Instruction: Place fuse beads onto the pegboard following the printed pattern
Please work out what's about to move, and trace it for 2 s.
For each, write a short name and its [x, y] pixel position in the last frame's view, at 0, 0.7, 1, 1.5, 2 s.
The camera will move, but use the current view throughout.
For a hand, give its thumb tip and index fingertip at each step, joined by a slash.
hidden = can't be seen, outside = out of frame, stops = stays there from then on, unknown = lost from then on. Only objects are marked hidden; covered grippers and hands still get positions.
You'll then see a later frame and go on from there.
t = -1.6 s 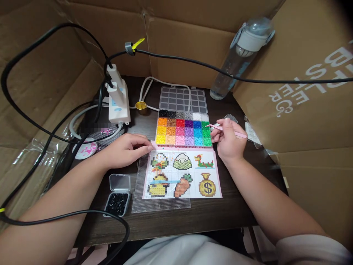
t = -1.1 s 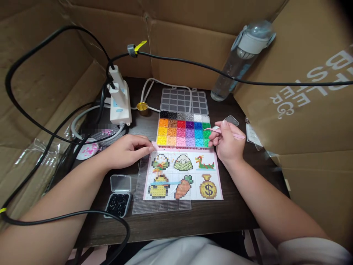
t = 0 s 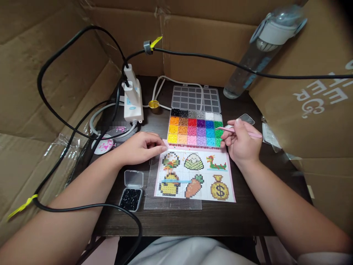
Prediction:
left hand: [168, 149]/[166, 152] [168, 147]/[166, 151] [167, 152]/[166, 152] [164, 157]/[165, 153] [164, 160]/[165, 154]
right hand: [237, 116]/[229, 124] [236, 116]/[228, 124] [239, 116]/[225, 127] [224, 124]/[224, 127] [223, 126]/[223, 128]

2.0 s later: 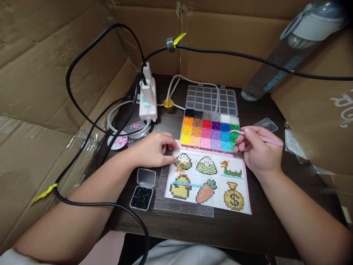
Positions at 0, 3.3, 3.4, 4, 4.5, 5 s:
pink tweezers: [255, 137] hidden [283, 138] [267, 136] [257, 147] [249, 148]
left hand: [176, 160]/[177, 154] [177, 157]/[175, 154] [178, 155]/[176, 152] [178, 152]/[178, 150] stops

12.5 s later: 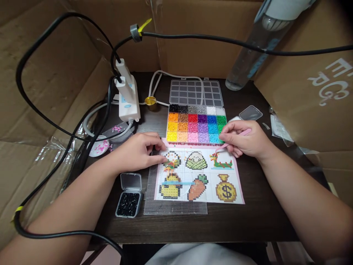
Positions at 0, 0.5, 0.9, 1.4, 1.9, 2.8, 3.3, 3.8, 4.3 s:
pink tweezers: [233, 140] [236, 136] [190, 156] [188, 158] [187, 155] [193, 154] [196, 152] [190, 157] [187, 156]
left hand: [168, 160]/[165, 154] [170, 154]/[166, 154] [164, 167]/[167, 154] stops
right hand: [216, 136]/[222, 138] [222, 131]/[223, 137] [175, 148]/[187, 163] [173, 148]/[185, 162] [174, 148]/[184, 162] [180, 146]/[189, 160] [184, 142]/[189, 156] [179, 147]/[185, 162] [174, 148]/[182, 163]

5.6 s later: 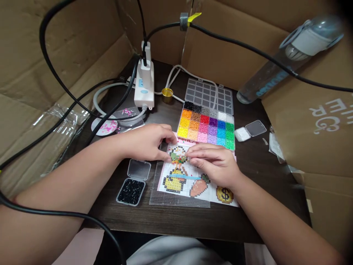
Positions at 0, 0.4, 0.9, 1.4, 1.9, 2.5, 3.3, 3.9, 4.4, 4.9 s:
right hand: [189, 160]/[184, 159] [193, 156]/[190, 158] [193, 157]/[190, 158] [194, 156]/[193, 157] [192, 157]/[190, 157] [197, 151]/[196, 150] [191, 158]/[189, 160] [198, 152]/[197, 152] [194, 155]/[193, 158] [197, 155]/[195, 156]

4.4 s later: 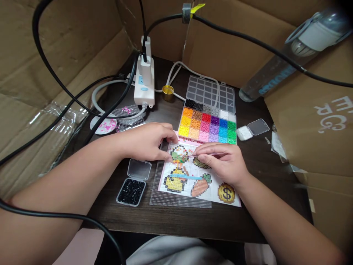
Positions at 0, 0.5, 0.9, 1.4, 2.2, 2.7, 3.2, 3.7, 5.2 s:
pink tweezers: [203, 155] [205, 154] [213, 152] [211, 152] [220, 146] [207, 151] [254, 121] [258, 117] [247, 125]
left hand: [171, 159]/[176, 147] [172, 159]/[176, 147] [171, 160]/[176, 147] [171, 159]/[176, 147] [172, 159]/[175, 146] [175, 154]/[175, 147] [177, 147]/[174, 146] [179, 145]/[173, 146] [177, 153]/[174, 145]
right hand: [196, 155]/[194, 157] [199, 155]/[197, 155] [203, 152]/[202, 153] [204, 151]/[202, 152] [211, 145]/[209, 144] [192, 153]/[190, 154] [267, 113]/[253, 118] [265, 112]/[258, 114] [251, 118]/[248, 120]

